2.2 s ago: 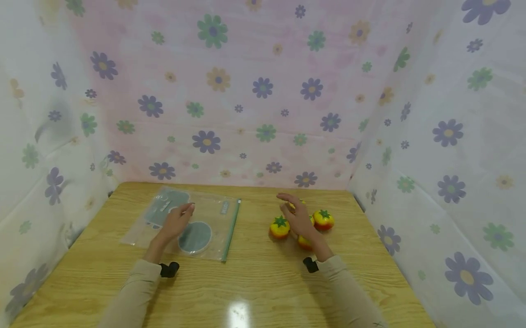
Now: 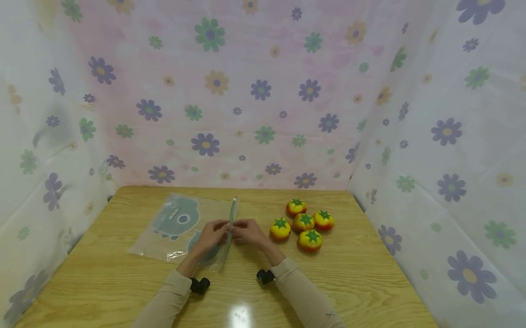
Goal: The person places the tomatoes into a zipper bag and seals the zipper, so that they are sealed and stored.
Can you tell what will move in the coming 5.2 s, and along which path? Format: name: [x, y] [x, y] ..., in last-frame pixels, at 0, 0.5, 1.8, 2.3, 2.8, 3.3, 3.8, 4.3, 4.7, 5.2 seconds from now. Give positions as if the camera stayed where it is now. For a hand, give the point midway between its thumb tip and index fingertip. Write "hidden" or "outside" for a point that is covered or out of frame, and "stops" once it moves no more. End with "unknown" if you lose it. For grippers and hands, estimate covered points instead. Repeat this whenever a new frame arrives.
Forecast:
clear zipper bag with green zip: [190, 231] [192, 230] [196, 231] [198, 230] [205, 227] [205, 228] [201, 229] [201, 231] stops
left hand: [234, 225] [230, 225] [228, 218] [217, 211] [197, 208] [196, 210] [210, 209] [220, 209] [225, 211] [229, 212]
right hand: [234, 229] [236, 231] [233, 225] [241, 222] [251, 221] [251, 222] [250, 222] [248, 222] [246, 224] [250, 219]

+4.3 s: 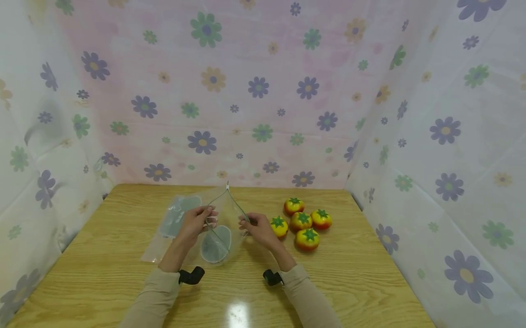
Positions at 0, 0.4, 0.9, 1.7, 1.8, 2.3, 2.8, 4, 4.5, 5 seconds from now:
right hand: [245, 221] [243, 222] [247, 218] [273, 206] [276, 207] [281, 219] [279, 225] stops

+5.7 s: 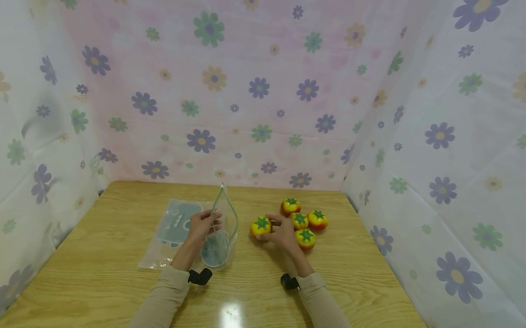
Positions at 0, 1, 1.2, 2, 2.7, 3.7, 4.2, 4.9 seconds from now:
yellow-red toy tomato: [261, 228] [252, 213] [249, 211] [238, 208] [239, 216] [238, 222] stops
right hand: [266, 226] [258, 212] [256, 209] [245, 207] [245, 214] [244, 222] stops

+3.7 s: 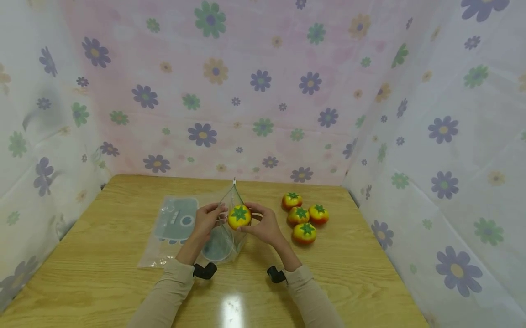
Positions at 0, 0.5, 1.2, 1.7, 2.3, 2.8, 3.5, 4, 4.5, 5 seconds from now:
yellow-red toy tomato: [239, 217] [238, 219] [237, 220] [238, 222] [237, 227] [236, 227] [235, 224] [233, 223] [231, 223] [229, 222]

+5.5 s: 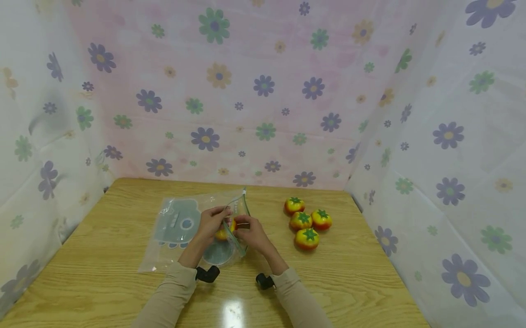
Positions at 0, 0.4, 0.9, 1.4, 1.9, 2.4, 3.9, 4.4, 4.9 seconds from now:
right hand: [237, 227] [237, 228] [240, 227] [259, 230] [280, 232] [301, 228] [311, 240] stops

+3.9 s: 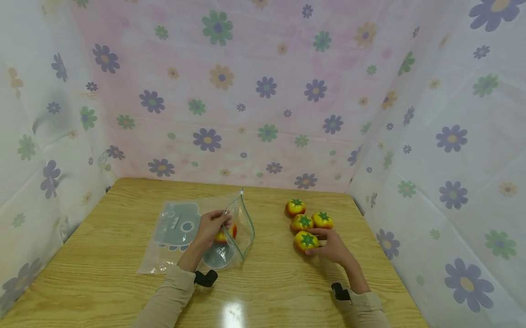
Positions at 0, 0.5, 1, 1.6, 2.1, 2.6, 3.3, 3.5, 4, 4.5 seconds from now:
yellow-red toy tomato: [306, 242] [307, 243] [307, 243] [306, 243] [303, 245] [296, 246] [286, 245] [283, 241] [264, 232] [247, 235]
right hand: [312, 242] [313, 243] [313, 243] [313, 244] [310, 245] [303, 246] [293, 245] [289, 241] [272, 233] [255, 234]

